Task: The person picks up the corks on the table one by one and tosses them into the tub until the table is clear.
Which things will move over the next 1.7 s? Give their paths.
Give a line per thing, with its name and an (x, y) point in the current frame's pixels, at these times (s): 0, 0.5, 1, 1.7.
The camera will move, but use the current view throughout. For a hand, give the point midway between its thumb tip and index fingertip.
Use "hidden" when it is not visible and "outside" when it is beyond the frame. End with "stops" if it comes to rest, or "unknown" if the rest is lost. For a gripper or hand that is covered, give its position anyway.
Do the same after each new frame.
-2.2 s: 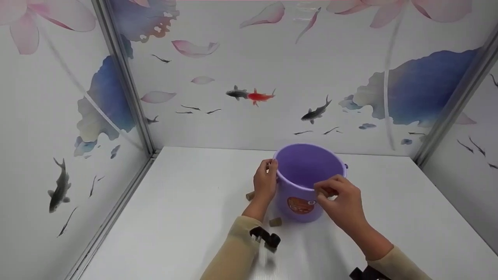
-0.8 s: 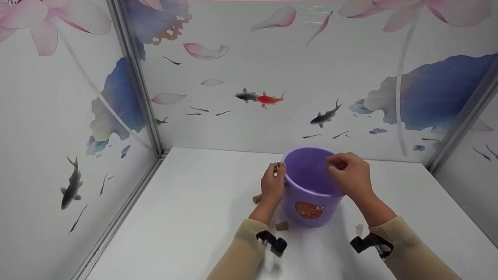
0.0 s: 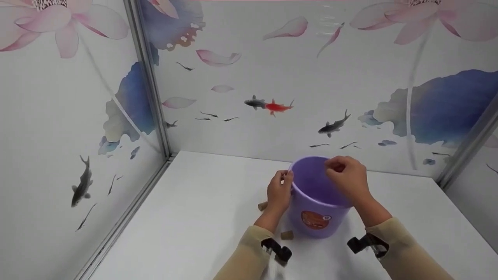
right hand: (331, 168) (335, 167) (370, 166) (355, 171)

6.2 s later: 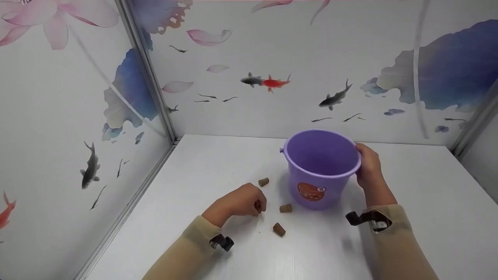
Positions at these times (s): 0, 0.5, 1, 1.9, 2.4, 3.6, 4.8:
small brown cork: (258, 206) (257, 202) (256, 193) (265, 175) (272, 166) (297, 142) (313, 132)
left hand: (264, 211) (264, 207) (267, 202) (274, 180) (280, 172) (304, 147) (322, 137)

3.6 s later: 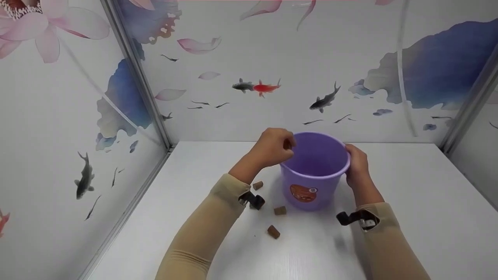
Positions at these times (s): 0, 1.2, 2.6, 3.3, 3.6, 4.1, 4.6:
small brown cork: (287, 145) (303, 135) hidden hidden hidden hidden hidden
left hand: (295, 150) (311, 139) (320, 143) (318, 159) (316, 170) (312, 186) (300, 194)

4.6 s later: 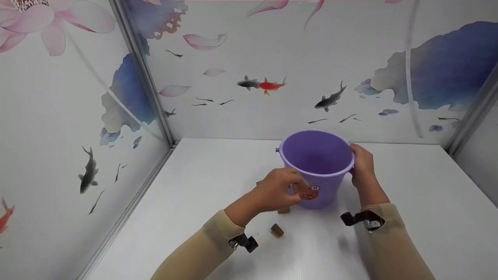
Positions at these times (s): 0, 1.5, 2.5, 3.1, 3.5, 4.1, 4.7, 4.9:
left hand: (306, 193) (287, 220) (287, 227) (286, 231) (286, 234) (284, 237) stops

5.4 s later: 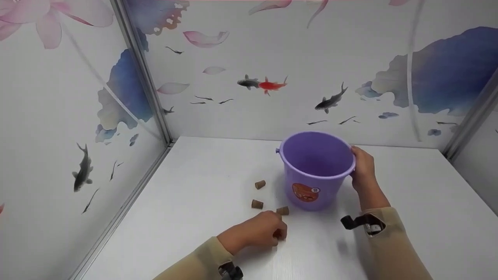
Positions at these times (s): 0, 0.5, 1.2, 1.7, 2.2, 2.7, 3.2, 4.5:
small brown cork: (278, 234) (278, 226) (280, 215) (279, 209) (280, 204) (278, 198) (272, 191) (279, 167)
left hand: (282, 238) (284, 231) (286, 219) (284, 215) (286, 211) (284, 205) (280, 196) (288, 169)

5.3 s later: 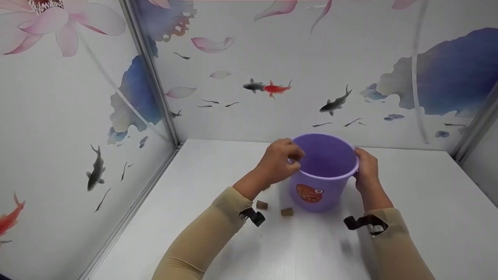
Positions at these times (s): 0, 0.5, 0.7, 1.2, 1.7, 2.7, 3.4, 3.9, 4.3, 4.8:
small brown cork: (294, 159) (300, 158) (301, 155) (311, 145) (317, 144) (323, 142) hidden hidden hidden hidden
left hand: (302, 161) (308, 161) (309, 159) (321, 150) (327, 149) (332, 147) (326, 149) (323, 146) (325, 160) (324, 178)

